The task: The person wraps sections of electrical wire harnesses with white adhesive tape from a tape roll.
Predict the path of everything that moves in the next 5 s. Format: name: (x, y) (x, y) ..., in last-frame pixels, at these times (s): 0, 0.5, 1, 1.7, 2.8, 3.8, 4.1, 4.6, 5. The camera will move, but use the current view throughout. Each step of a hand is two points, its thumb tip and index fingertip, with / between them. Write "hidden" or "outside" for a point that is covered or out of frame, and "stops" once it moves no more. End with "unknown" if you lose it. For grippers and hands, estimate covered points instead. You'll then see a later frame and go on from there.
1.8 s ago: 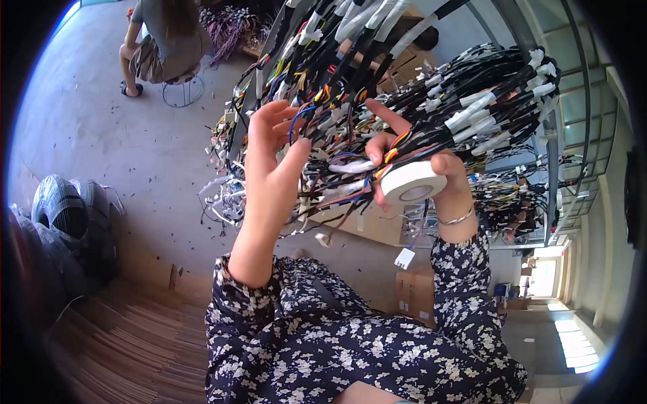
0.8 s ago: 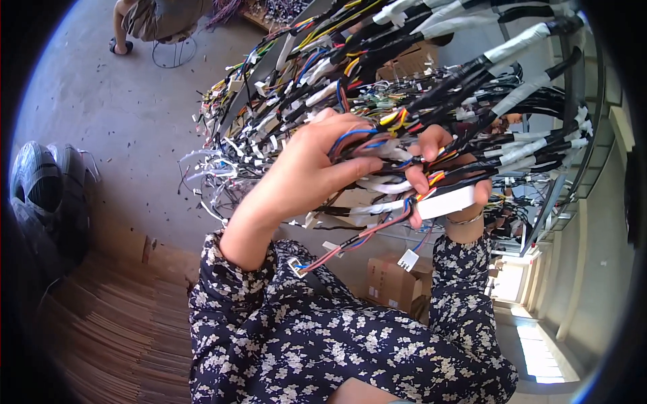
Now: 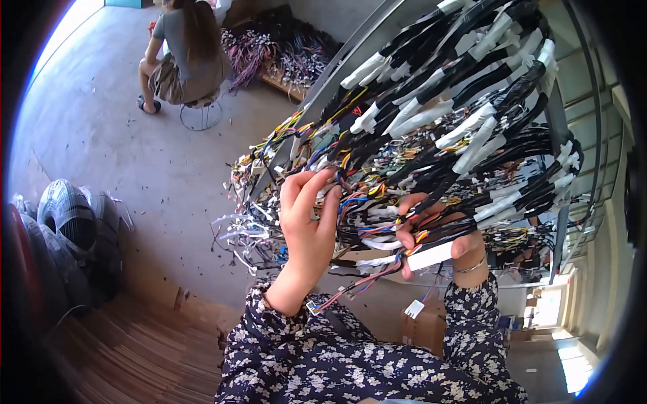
white tape roll: (430, 257) (432, 252) (436, 253) (413, 322) hidden (266, 328) (273, 310) (321, 330) (378, 318)
black wire harness with red and yellow wires: hidden hidden hidden (316, 159) (312, 145) (297, 176) (296, 157) (281, 168) (312, 189)
bunch of black and white taped wire harnesses: (490, 202) (491, 192) (493, 195) (473, 189) stops
left hand: (334, 190)/(330, 172) (360, 206)/(343, 189) (334, 203)/(332, 172) (283, 234)/(288, 215) (284, 203)/(293, 192) (241, 264)/(243, 252) (230, 237)/(229, 225) (256, 267)/(249, 230) (277, 255)/(290, 238)
right hand: (463, 255)/(398, 208) (469, 250)/(406, 199) (473, 253)/(410, 202) (418, 356)/(405, 303) (313, 307)/(333, 260) (257, 340)/(234, 276) (272, 320)/(243, 264) (322, 313)/(272, 289) (376, 308)/(335, 299)

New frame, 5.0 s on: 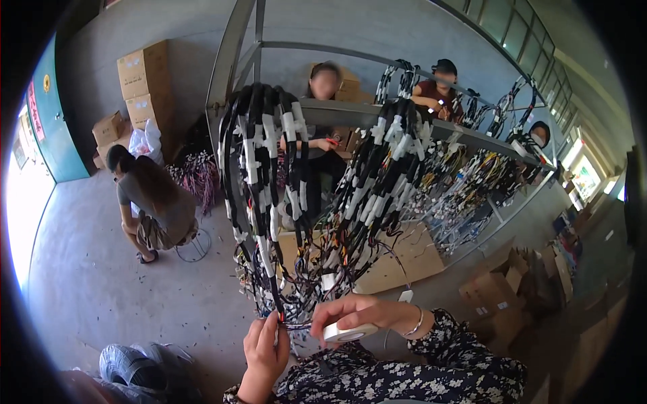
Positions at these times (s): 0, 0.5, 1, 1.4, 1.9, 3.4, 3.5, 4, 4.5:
white tape roll: (350, 331) (358, 317) (328, 358) (301, 356) (302, 342) (272, 323) (271, 320) (280, 322) (279, 334)
black wire harness with red and yellow wires: (270, 275) (247, 254) (255, 257) (262, 260) (262, 268) (288, 272) (286, 269) (297, 273) (297, 284)
left hand: (275, 323)/(273, 310) (278, 312)/(275, 302) (270, 308)/(267, 300) (268, 319)/(260, 307) (286, 354)/(263, 335) (267, 346)/(262, 342) (265, 343)/(257, 337) (273, 333)/(265, 323) (267, 332)/(266, 332)
right hand: (338, 326)/(314, 332) (353, 312)/(330, 305) (329, 343)/(297, 345) (308, 376)/(274, 333) (305, 369)/(282, 327) (273, 347)/(255, 296) (276, 346)/(254, 297) (291, 352)/(261, 303) (284, 357)/(256, 317)

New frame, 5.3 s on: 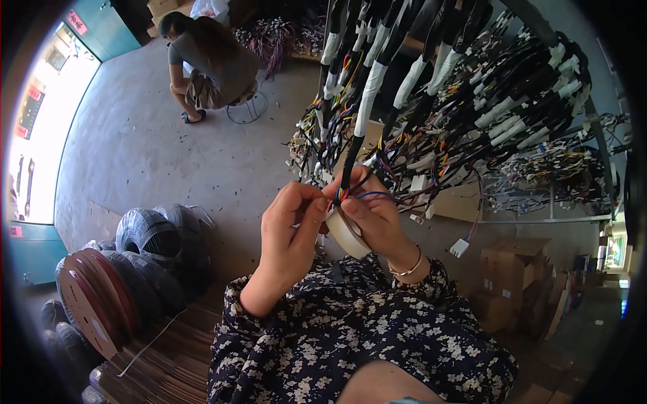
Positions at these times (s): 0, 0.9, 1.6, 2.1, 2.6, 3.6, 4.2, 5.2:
white tape roll: (348, 233) (344, 224) (342, 235) (360, 259) (378, 255) (391, 257) (330, 240) (350, 198)
black wire harness with red and yellow wires: (358, 139) (361, 144) (362, 149) (375, 159) (385, 157) (393, 154) (364, 151) (363, 163)
left hand: (321, 201)/(322, 200) (314, 199)/(314, 200) (319, 215)/(316, 212) (330, 247)/(335, 235) (341, 238)/(343, 225) (367, 231)/(375, 208) (356, 227)/(371, 209) (347, 221)/(305, 183)
right hand: (342, 202)/(331, 181) (336, 211)/(324, 188) (342, 222)/(329, 211) (354, 246)/(343, 222) (371, 254)/(353, 218) (409, 223)/(386, 221) (389, 225)/(368, 240) (373, 237)/(360, 241)

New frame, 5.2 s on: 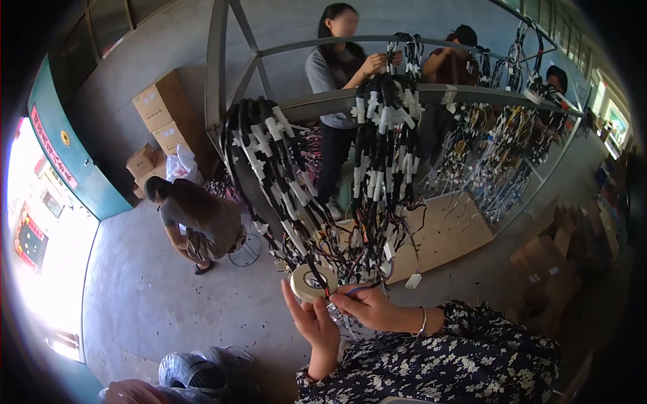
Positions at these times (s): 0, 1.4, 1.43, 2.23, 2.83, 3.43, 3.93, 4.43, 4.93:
white tape roll: (313, 283) (321, 283) (322, 284) (346, 315) (301, 280) (316, 293) (336, 294) (356, 298) (375, 302)
black wire harness with red and yellow wires: (305, 257) (318, 242) (317, 243) (319, 250) (309, 242) (319, 243) (321, 244) (334, 231) (339, 234)
left hand: (317, 298)/(280, 285) (326, 278)/(313, 268) (326, 278)/(316, 269) (342, 316)/(321, 289) (303, 274)/(316, 278) (315, 279)/(310, 283) (326, 301)/(323, 290) (347, 284)/(340, 271) (355, 276)/(343, 272)
right hand: (334, 300)/(331, 307) (340, 295)/(350, 291) (340, 296)/(350, 292) (338, 288)/(327, 281) (352, 290)/(350, 275) (339, 300)/(349, 261) (335, 306)/(322, 270) (347, 288)/(342, 285) (352, 285)/(350, 288)

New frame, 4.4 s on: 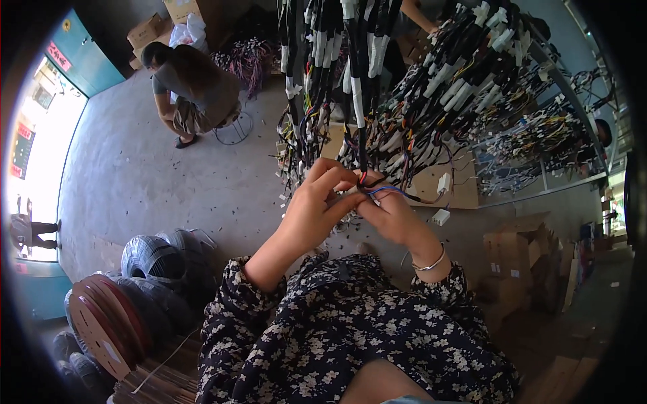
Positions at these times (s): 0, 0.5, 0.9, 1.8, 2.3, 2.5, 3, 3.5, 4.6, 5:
white tape roll: (364, 222) (382, 233) (396, 241) (374, 187) (357, 202) (358, 199) (367, 221) (373, 206) (335, 193) (325, 190)
black wire harness with red and yellow wires: (361, 129) (364, 135) (356, 128) (379, 109) hidden hidden hidden hidden hidden hidden
black wire harness with pink and blue wires: hidden hidden hidden hidden (335, 88) (326, 89) (357, 107) (363, 104) (346, 110) (347, 110)
left hand: (356, 199)/(352, 180) (368, 193)/(356, 183) (358, 175)/(358, 177) (305, 151)/(295, 136) (320, 163)/(319, 145) (296, 139)/(292, 133) (351, 221)/(341, 189) (339, 210)/(336, 183) (340, 193)/(329, 182) (301, 209)/(287, 180)
right hand: (354, 203)/(347, 198) (358, 202)/(354, 204) (386, 245)/(377, 222) (362, 188)/(367, 132) (339, 200)/(336, 155) (343, 196)/(341, 152) (372, 234)/(341, 187) (390, 201)/(354, 190) (305, 252)/(301, 223) (310, 226)/(315, 160)

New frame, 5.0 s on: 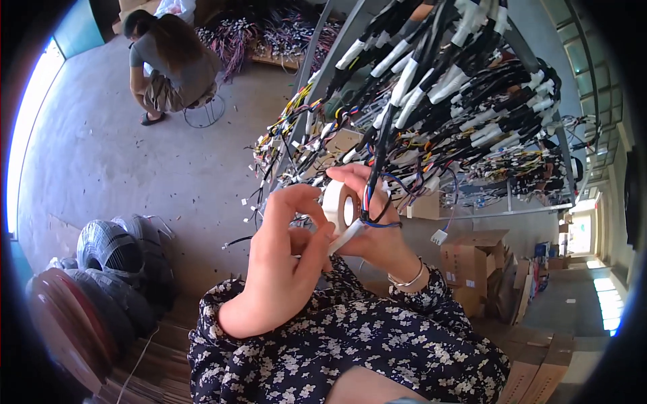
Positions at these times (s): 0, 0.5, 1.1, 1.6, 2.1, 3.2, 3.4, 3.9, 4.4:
white tape roll: (341, 207) (333, 209) (342, 214) (347, 215) (355, 217) (373, 231) (378, 242) (372, 241) (383, 243)
black wire harness with pink and blue wires: (386, 129) (383, 133) (381, 135) (388, 140) (388, 136) (393, 122) (405, 141) (379, 134) (386, 135)
left hand: (327, 232)/(313, 197) (318, 223)/(317, 214) (334, 216)/(325, 207) (345, 238)/(343, 225) (349, 247)/(353, 231) (367, 242)/(379, 211) (367, 238)/(383, 212) (341, 233)/(358, 208) (330, 235)/(360, 212)
right hand: (319, 244)/(333, 172) (320, 251)/(328, 170) (325, 244)/(329, 186) (348, 256)/(339, 206) (361, 265)/(351, 215) (375, 211)/(361, 191) (385, 220)/(367, 201) (369, 224)/(352, 207) (381, 220)/(363, 212)

